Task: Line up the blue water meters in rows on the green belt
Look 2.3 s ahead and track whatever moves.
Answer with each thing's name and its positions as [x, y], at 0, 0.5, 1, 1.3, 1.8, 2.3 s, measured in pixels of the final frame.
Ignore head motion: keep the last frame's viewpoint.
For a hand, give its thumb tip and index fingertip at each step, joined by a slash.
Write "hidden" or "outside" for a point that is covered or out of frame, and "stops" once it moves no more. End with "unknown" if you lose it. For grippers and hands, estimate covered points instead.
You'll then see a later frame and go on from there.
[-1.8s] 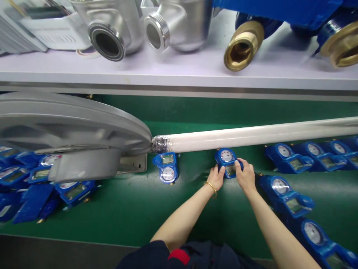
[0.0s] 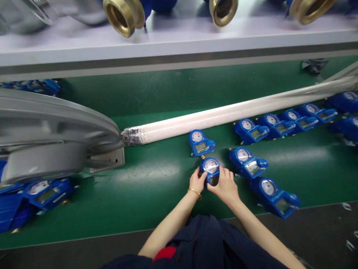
blue water meter: [248, 162] [246, 162] [224, 138] stops
blue water meter: [274, 197] [274, 197] [274, 197] [274, 197] [267, 191] [244, 161]
left hand: [206, 173]/[200, 167] [206, 171]/[198, 167] [204, 171]/[199, 168] [198, 170]/[196, 169] [180, 177]/[181, 177] [180, 180]/[182, 180]
right hand: [210, 182]/[219, 167] [241, 173]/[257, 154] [223, 147]/[234, 132] [219, 143]/[232, 128] [270, 203]/[268, 179] [239, 168]/[248, 152]

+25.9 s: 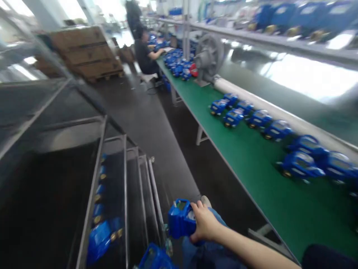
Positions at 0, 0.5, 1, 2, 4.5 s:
blue water meter: hidden [241, 157] [251, 144] [255, 141] [261, 139]
blue water meter: [185, 220] [309, 197] [335, 202] [347, 184] [340, 172]
right hand: [196, 245]/[193, 206] [311, 216]/[313, 193] [333, 210]/[312, 194] [327, 191]/[357, 191] unknown

